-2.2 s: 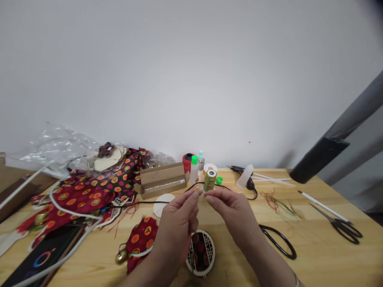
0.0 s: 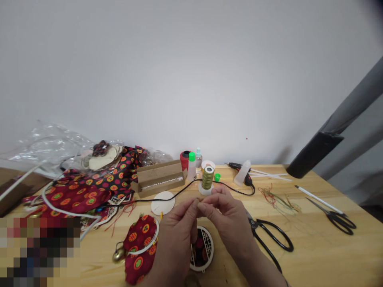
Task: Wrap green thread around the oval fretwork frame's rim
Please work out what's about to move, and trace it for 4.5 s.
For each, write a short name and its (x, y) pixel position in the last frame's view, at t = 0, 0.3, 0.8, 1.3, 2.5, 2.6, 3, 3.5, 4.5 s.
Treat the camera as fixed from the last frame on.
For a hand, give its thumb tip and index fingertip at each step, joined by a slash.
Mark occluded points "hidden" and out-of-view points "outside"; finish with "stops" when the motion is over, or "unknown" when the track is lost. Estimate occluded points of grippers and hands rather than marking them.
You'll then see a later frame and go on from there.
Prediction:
bundle of green thread: (194, 251) (194, 252) (202, 237) (203, 242) (194, 284) (194, 284) (194, 284) (192, 240) (206, 226)
left hand: (200, 200)/(203, 203) (201, 203)/(204, 202) (206, 206)/(208, 217) (209, 212)/(210, 232) (208, 213)/(213, 227) (208, 214)/(213, 226) (213, 220)/(216, 231) (197, 206)/(201, 207) (180, 198)/(183, 194)
right hand: (200, 204)/(201, 208) (198, 206)/(205, 211) (201, 212)/(200, 198) (205, 219)/(205, 210) (210, 206)/(213, 207) (211, 204)/(213, 206) (211, 201)/(213, 204) (216, 190)/(209, 182) (199, 207)/(196, 214)

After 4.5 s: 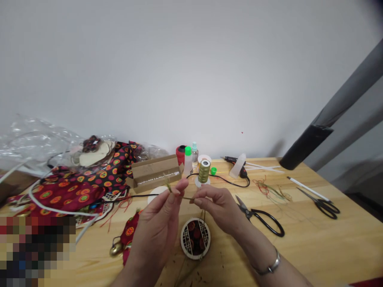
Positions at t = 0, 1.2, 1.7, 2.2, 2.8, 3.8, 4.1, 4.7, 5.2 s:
bundle of green thread: (202, 217) (187, 196) (173, 199) (179, 206) (190, 212) (188, 213) (190, 214) (187, 215) (177, 225)
left hand: (177, 192)/(179, 187) (160, 183)/(162, 189) (139, 194)/(134, 200) (159, 188)/(160, 187) (193, 185)/(194, 192) (177, 189)/(188, 195) (181, 194)/(187, 197) (179, 193)/(182, 197) (172, 192)/(172, 197)
right hand: (195, 199)/(193, 206) (193, 192)/(197, 201) (197, 187)/(198, 193) (198, 183)/(196, 190) (195, 183)/(191, 192) (184, 198)/(183, 203) (201, 187)/(196, 185) (210, 181)/(211, 189) (228, 169)/(225, 173)

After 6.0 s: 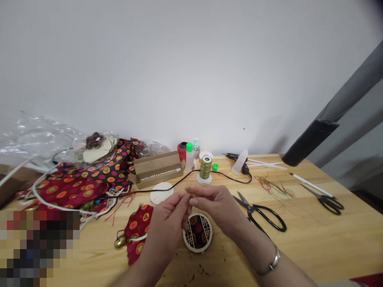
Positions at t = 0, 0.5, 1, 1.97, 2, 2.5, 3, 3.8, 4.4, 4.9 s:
bundle of green thread: (189, 209) (191, 228) (193, 222) (178, 210) (178, 210) (180, 210) (183, 211) (187, 217) (185, 218) (183, 213)
left hand: (190, 197)/(193, 207) (196, 202)/(198, 219) (196, 203)/(201, 214) (165, 192)/(165, 194) (164, 193)/(164, 194) (163, 233)/(167, 239) (189, 279)/(203, 272) (192, 194)/(195, 190) (190, 194)/(193, 194) (185, 190)/(189, 190)
right hand: (189, 202)/(184, 191) (191, 200)/(198, 207) (190, 196)/(204, 201) (186, 207)/(187, 212) (187, 206)/(188, 211) (195, 185)/(196, 191) (193, 186)/(193, 192) (189, 188)/(187, 195) (190, 188)/(189, 194) (192, 170)/(190, 174)

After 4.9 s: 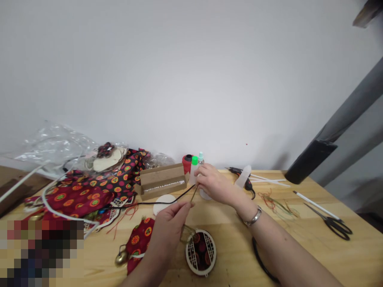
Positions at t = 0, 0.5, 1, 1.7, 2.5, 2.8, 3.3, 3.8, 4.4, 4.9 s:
bundle of green thread: (189, 229) (185, 234) (176, 246) (183, 247) (186, 247) (179, 263) (173, 274) (176, 274) (188, 284) (180, 278)
spool of green thread: (205, 194) (207, 186) (205, 197) stops
left hand: (193, 204)/(195, 204) (190, 203)/(193, 207) (179, 208)/(185, 212) (187, 208)/(190, 212) (189, 207)/(193, 213) (183, 219)/(187, 221) (178, 227)/(183, 234) (181, 229)/(186, 233) (201, 239)/(200, 256) (196, 235)/(198, 244)
right hand: (198, 183)/(196, 188) (210, 185)/(203, 172) (209, 199)/(199, 185) (190, 195)/(186, 204) (220, 159)/(216, 163) (239, 148)/(236, 151) (295, 141)/(289, 141) (279, 176)/(271, 160) (194, 246)/(177, 227) (249, 216)/(229, 216)

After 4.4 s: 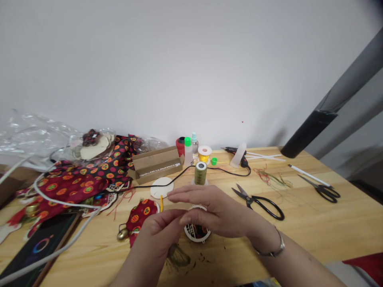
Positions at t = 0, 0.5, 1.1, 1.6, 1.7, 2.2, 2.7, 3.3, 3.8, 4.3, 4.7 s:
bundle of green thread: (178, 252) (173, 247) (182, 250) (179, 249) (177, 249) (187, 218) (187, 236) (185, 238) (187, 240) (191, 230) (190, 241)
left hand: (192, 213)/(192, 228) (187, 210)/(191, 218) (198, 216)/(203, 219) (195, 216)/(198, 219) (194, 215)/(198, 219) (189, 215)/(193, 219) (173, 244)/(185, 242) (164, 253)/(167, 266) (149, 253)/(166, 254) (192, 208)/(202, 198) (196, 216)/(207, 215)
right hand: (182, 219)/(165, 204) (240, 189)/(220, 190) (188, 232)/(175, 208) (202, 211)/(200, 218) (206, 205)/(205, 212) (213, 195)/(213, 201) (207, 204)/(212, 212) (208, 204)/(213, 212) (213, 197)/(215, 204) (198, 212)/(200, 222) (200, 212)/(204, 224)

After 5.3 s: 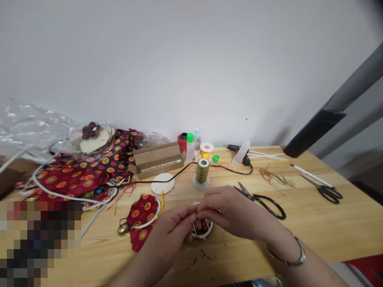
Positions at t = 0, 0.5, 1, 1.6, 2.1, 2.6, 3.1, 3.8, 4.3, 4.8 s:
bundle of green thread: (191, 241) (191, 244) (182, 244) (182, 244) (182, 243) (184, 242) (188, 246) (189, 245) (186, 245) (182, 244)
large black loop-handled scissors: (259, 200) (259, 200) (259, 200) (256, 205) (260, 238) (219, 241) (212, 230) (215, 231) (220, 239) hidden
left hand: (201, 215)/(209, 216) (203, 215)/(206, 222) (192, 205)/(194, 208) (188, 204)/(192, 206) (190, 204)/(192, 206) (190, 206)/(193, 209) (199, 210)/(202, 216) (200, 211)/(204, 213) (190, 206)/(193, 207) (183, 203)/(186, 206)
right hand: (202, 212)/(203, 222) (201, 210)/(202, 216) (251, 203)/(245, 197) (267, 218)/(260, 200) (257, 259)/(241, 232) (215, 266)/(204, 247) (209, 243)/(209, 236) (209, 246)/(210, 244) (229, 240)/(209, 254) unknown

